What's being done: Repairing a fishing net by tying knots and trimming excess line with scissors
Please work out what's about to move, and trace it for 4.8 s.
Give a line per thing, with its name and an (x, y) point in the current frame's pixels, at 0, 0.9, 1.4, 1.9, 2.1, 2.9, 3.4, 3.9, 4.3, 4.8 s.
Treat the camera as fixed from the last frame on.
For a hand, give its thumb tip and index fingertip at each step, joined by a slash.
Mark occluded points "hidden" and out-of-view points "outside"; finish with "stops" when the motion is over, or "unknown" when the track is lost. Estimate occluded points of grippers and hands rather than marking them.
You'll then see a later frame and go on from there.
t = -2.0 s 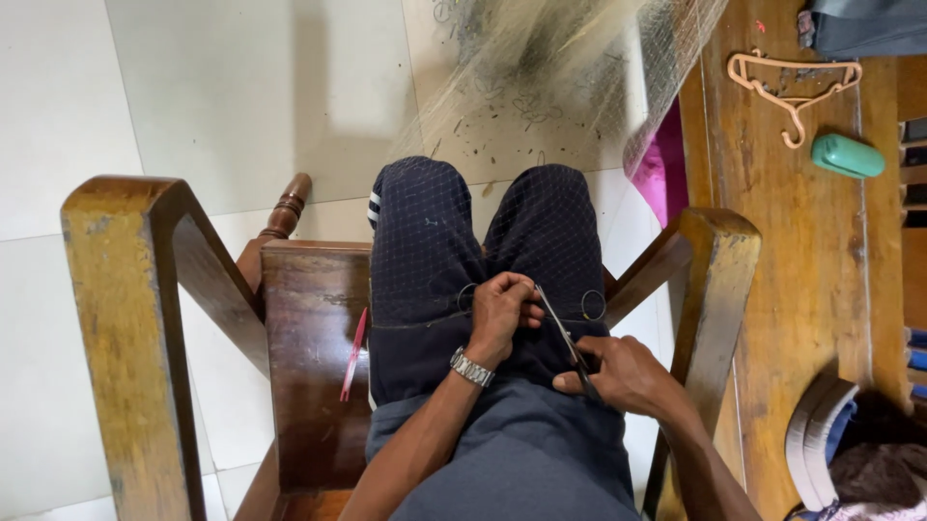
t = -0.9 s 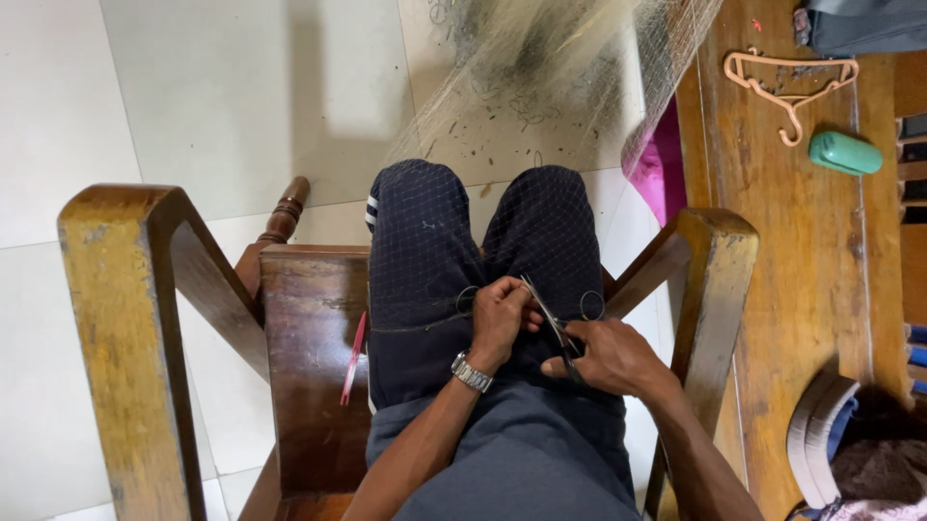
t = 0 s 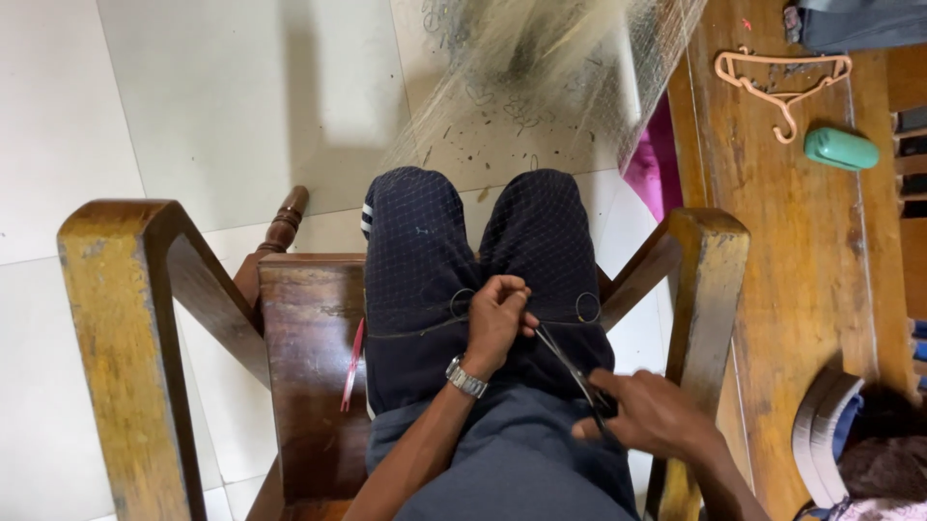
black-handled metal scissors: (574, 370) (605, 354) (585, 318) (613, 343) (603, 339) (632, 333) (627, 338) (619, 339) stops
translucent fishing net with rings: (521, 162) (535, 160) (534, 145) (542, 155) (538, 156) (539, 165) (538, 172) stops
left hand: (525, 293)/(526, 290) (548, 305)/(552, 307) (550, 313)/(552, 319) (540, 304)/(541, 316) (535, 308)/(538, 320) (523, 334)/(512, 317) (540, 352)/(532, 346) (550, 347)/(546, 333) (535, 334)/(533, 332) (540, 331)/(536, 326)
right hand: (574, 429)/(592, 397) (578, 398)/(584, 373) (558, 362)/(574, 319) (568, 376)/(591, 320) (563, 373)/(584, 317) (589, 363)/(613, 307) (587, 373)/(604, 315) (580, 373)/(595, 317) (575, 377)/(591, 322) (572, 377)/(590, 322)

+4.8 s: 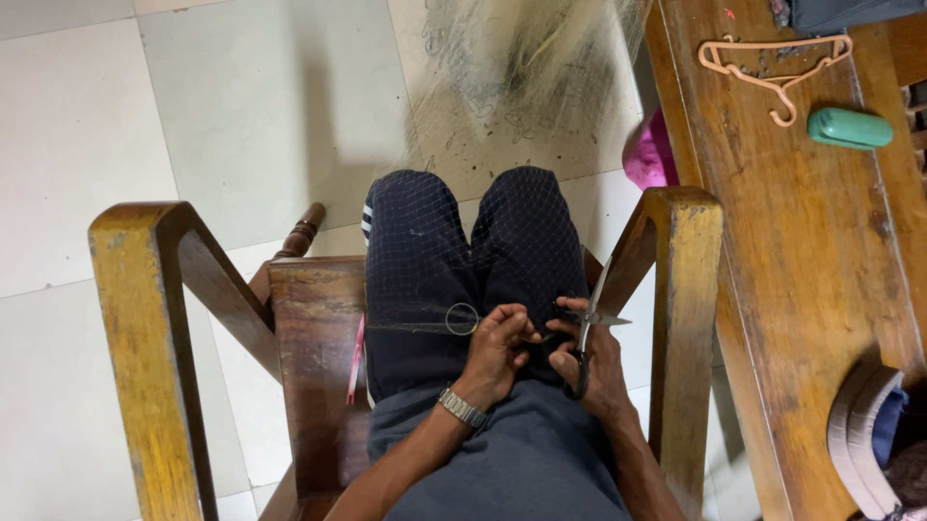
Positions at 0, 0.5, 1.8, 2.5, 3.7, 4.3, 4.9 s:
black-handled metal scissors: (589, 317) (596, 325) (571, 331) (568, 325) (569, 344) (550, 353) (545, 339)
right hand: (550, 354)/(569, 302) (569, 370)/(584, 319) (577, 376)/(608, 362) (579, 353)/(596, 346) (563, 387)/(562, 385) (539, 382)/(544, 395) (530, 362)/(533, 368)

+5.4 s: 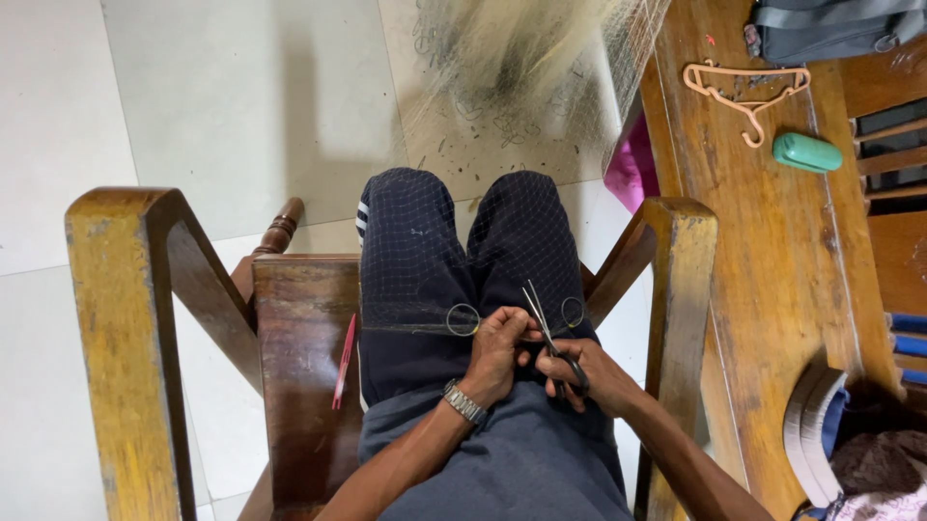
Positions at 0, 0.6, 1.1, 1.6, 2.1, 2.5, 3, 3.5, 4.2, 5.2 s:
black-handled metal scissors: (547, 337) (547, 336) (547, 336) (547, 335) (573, 357) (584, 359) (577, 335) (558, 319) stops
left hand: (525, 313)/(529, 317) (526, 313)/(529, 318) (525, 313)/(528, 317) (526, 314)/(528, 318) (517, 310)/(517, 308) (524, 316)/(509, 305) (513, 307)/(495, 298) (508, 306)/(495, 295) (517, 290)/(519, 279) (517, 279)/(520, 267)
right hand: (534, 361)/(533, 365) (531, 360)/(534, 367) (532, 357)/(534, 365) (533, 358)/(534, 364) (565, 385)/(558, 388) (568, 401)/(576, 396) (549, 375)/(557, 350) (525, 349)/(545, 310) stops

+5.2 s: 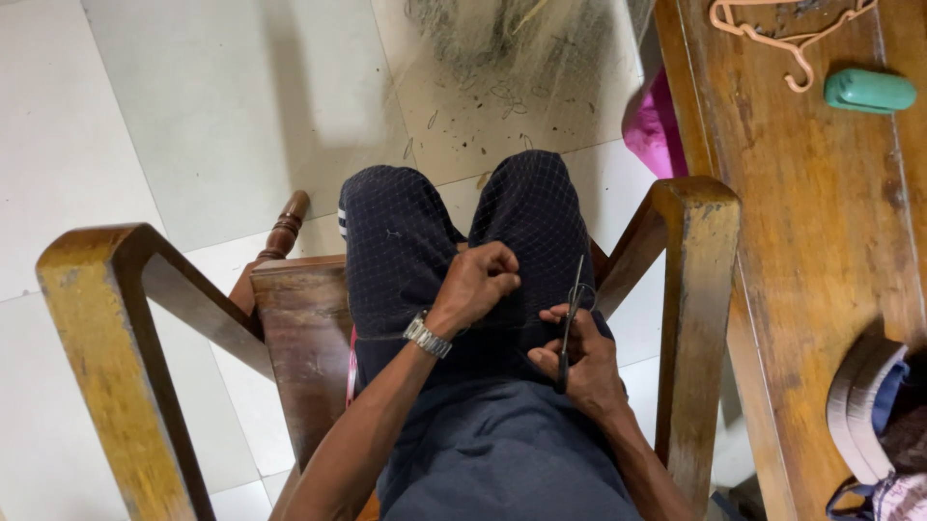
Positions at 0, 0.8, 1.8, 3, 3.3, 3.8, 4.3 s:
black-handled metal scissors: (569, 321) (569, 322) (565, 327) (566, 326) (567, 327) (569, 328) (554, 363)
left hand: (517, 282)/(520, 269) (519, 294)/(523, 279) (520, 289)/(521, 284) (520, 283)/(528, 273) (521, 283)/(527, 276) (525, 285)/(527, 288) (518, 273)/(518, 285)
right hand: (532, 353)/(552, 312) (531, 355)/(551, 312) (530, 361)/(549, 317) (532, 359)/(551, 316) (532, 359)/(552, 315) (534, 362)/(552, 315) (556, 388)/(527, 385)

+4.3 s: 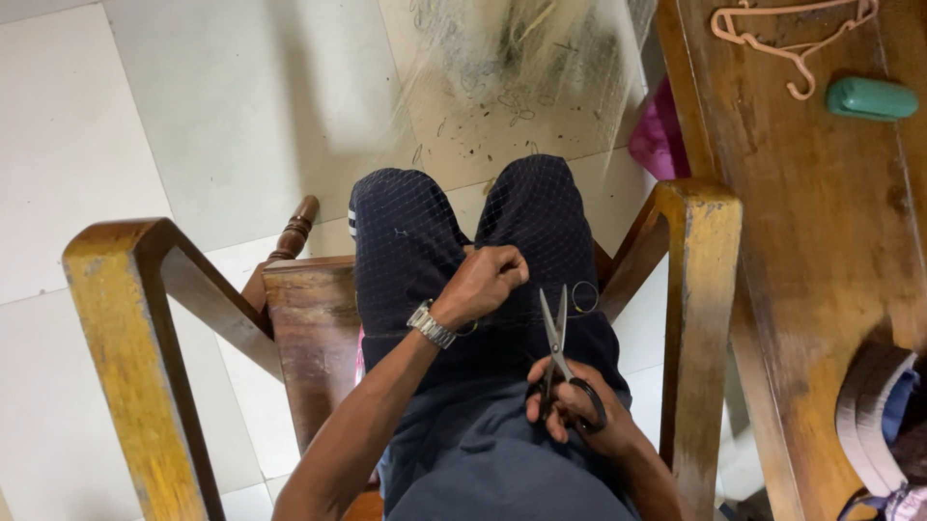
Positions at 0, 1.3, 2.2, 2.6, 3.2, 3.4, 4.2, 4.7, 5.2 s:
black-handled metal scissors: (558, 357) (547, 347) (588, 351) (564, 347) (561, 348) (563, 349) (561, 351) (550, 354) (534, 354)
left hand: (522, 271)/(522, 283) (515, 280)/(517, 289) (501, 294)/(505, 300) (501, 288)/(501, 294) (505, 289)/(510, 280) (507, 285)/(510, 280) (530, 295)/(526, 294) (512, 291)/(513, 296) (511, 288)/(514, 286)
right hand: (560, 381)/(531, 381) (542, 379)/(526, 368) (583, 395)/(555, 371) (555, 385)/(536, 371) (553, 386)/(534, 370) (552, 387)/(534, 371) (553, 386)/(534, 374) (554, 379)/(526, 386) (537, 378)/(513, 388)

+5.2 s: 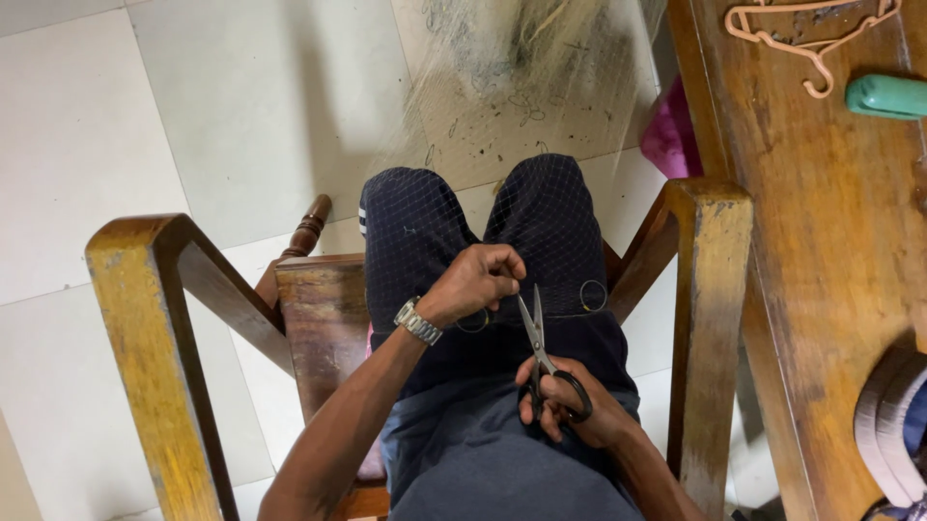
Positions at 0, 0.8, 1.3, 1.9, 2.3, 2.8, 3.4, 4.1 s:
black-handled metal scissors: (539, 352) (527, 327) (546, 341) (536, 356) (541, 354) (534, 354) (573, 328) (579, 283)
translucent fishing net with rings: (516, 155) (515, 154) (509, 154) (505, 155) (509, 155) (507, 155) (495, 153) (497, 145)
left hand: (518, 286)/(520, 283) (517, 288)/(518, 278) (498, 276)/(494, 272) (491, 277)/(503, 277) (493, 292)/(501, 284) (490, 284)/(503, 284) (496, 326)/(509, 317) (449, 299)/(453, 287)
right hand: (541, 376)/(518, 385) (507, 352)/(507, 354) (534, 368)/(522, 365) (536, 382)/(515, 385) (541, 383)/(517, 386) (533, 383)/(514, 386) (550, 362)/(544, 343) (546, 327)/(547, 294)

